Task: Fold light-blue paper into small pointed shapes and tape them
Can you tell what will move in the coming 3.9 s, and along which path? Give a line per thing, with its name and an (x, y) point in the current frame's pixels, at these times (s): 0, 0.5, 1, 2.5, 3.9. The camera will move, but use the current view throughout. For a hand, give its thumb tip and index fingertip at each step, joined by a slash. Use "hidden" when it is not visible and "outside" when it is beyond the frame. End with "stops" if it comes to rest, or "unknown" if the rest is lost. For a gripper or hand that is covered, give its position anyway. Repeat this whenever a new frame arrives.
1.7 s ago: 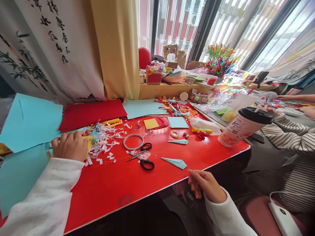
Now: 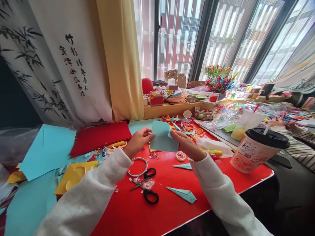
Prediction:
folded light-blue paper cone: (183, 194) (177, 181) (179, 172) (177, 180) (177, 180)
light-blue paper square: (164, 136) (137, 157) (137, 169) (130, 205) (136, 206)
left hand: (155, 134)/(153, 132) (129, 154)/(130, 153) (131, 163)/(131, 161) (132, 174)/(131, 176) (133, 175)/(129, 181)
right hand: (173, 130)/(163, 130) (186, 186)/(175, 181) (177, 174)/(176, 170) (133, 181)/(135, 185) (133, 179)/(140, 185)

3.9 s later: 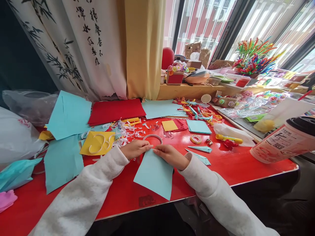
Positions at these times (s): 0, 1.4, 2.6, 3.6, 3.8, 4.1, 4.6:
light-blue paper square: (155, 174) (155, 185) (154, 192) (155, 189) (156, 189) (155, 188) (153, 186)
left hand: (153, 147)/(148, 153) (149, 159)/(147, 161) (150, 164)/(147, 164) stops
right hand: (153, 150)/(158, 157) (150, 161)/(160, 163) (151, 166)/(155, 168) (151, 160)/(155, 165) (151, 160)/(156, 165) (150, 160)/(152, 164) (150, 158)/(153, 164)

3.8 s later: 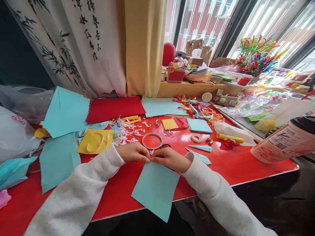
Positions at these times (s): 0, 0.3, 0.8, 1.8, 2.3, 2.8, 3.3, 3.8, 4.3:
light-blue paper square: (156, 189) (155, 188) (153, 186) (153, 189) (154, 186) (153, 183) (154, 178) (153, 176) (152, 172)
left hand: (151, 162)/(147, 164) (150, 163)/(146, 164) (151, 161)/(146, 163) (150, 164)/(144, 164) (149, 162)/(145, 163) (149, 160)/(147, 160) (151, 157)/(146, 158) (151, 154)/(148, 155) (151, 154)/(149, 154)
right hand: (151, 159)/(157, 164) (150, 159)/(152, 163) (150, 157)/(153, 163) (150, 161)/(150, 163) (151, 159)/(150, 162) (151, 158)/(150, 160) (152, 154)/(151, 156) (153, 152)/(152, 154) (153, 151)/(153, 153)

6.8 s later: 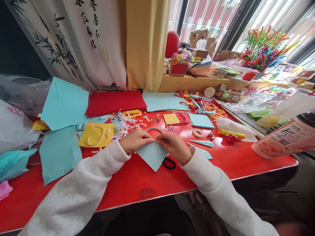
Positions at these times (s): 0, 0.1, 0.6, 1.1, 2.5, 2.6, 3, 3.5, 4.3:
light-blue paper square: (153, 154) (152, 153) (152, 152) (153, 149) (155, 145) (154, 145) (155, 145) (156, 144) (156, 139)

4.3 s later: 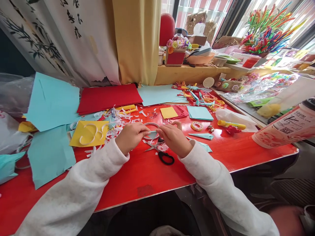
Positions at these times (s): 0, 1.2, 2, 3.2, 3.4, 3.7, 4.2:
light-blue paper square: (153, 135) (155, 134) (153, 132) (153, 137) (153, 138) (153, 138) (156, 124)
left hand: (151, 133)/(151, 134) (155, 133)/(154, 133) (153, 133)/(150, 138) (154, 135)/(151, 138) (153, 136)/(152, 139) (152, 135)/(151, 139) (145, 122)/(144, 119)
right hand: (157, 131)/(158, 134) (160, 131)/(159, 134) (157, 132)/(158, 134) (157, 133)/(155, 134) (157, 133)/(156, 136) (155, 135)/(155, 136) (164, 125)/(161, 127)

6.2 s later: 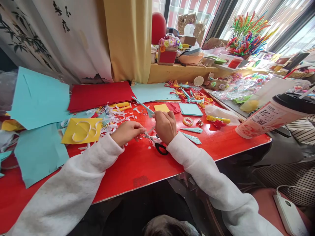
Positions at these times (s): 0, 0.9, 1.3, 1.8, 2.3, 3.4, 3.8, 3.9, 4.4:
light-blue paper square: (146, 108) (151, 101) (151, 101) (141, 103) (139, 105) (142, 100) (158, 93) (153, 94) (143, 101)
black-handled scissors: (156, 142) (149, 143) stops
left hand: (147, 130)/(145, 134) (142, 124)/(146, 122) (152, 129)/(151, 126) (148, 127)/(149, 126) (146, 126)/(148, 126) (147, 138)/(157, 137) (149, 135)/(156, 137) (143, 124)/(150, 121) (140, 112)/(138, 105)
right hand: (154, 116)/(153, 118) (159, 110)/(157, 114) (157, 110)/(155, 115) (148, 113)/(147, 117) (147, 115)/(148, 115) (150, 110)/(147, 118) (160, 104)/(156, 112) (160, 104)/(155, 111) (150, 113)/(148, 115)

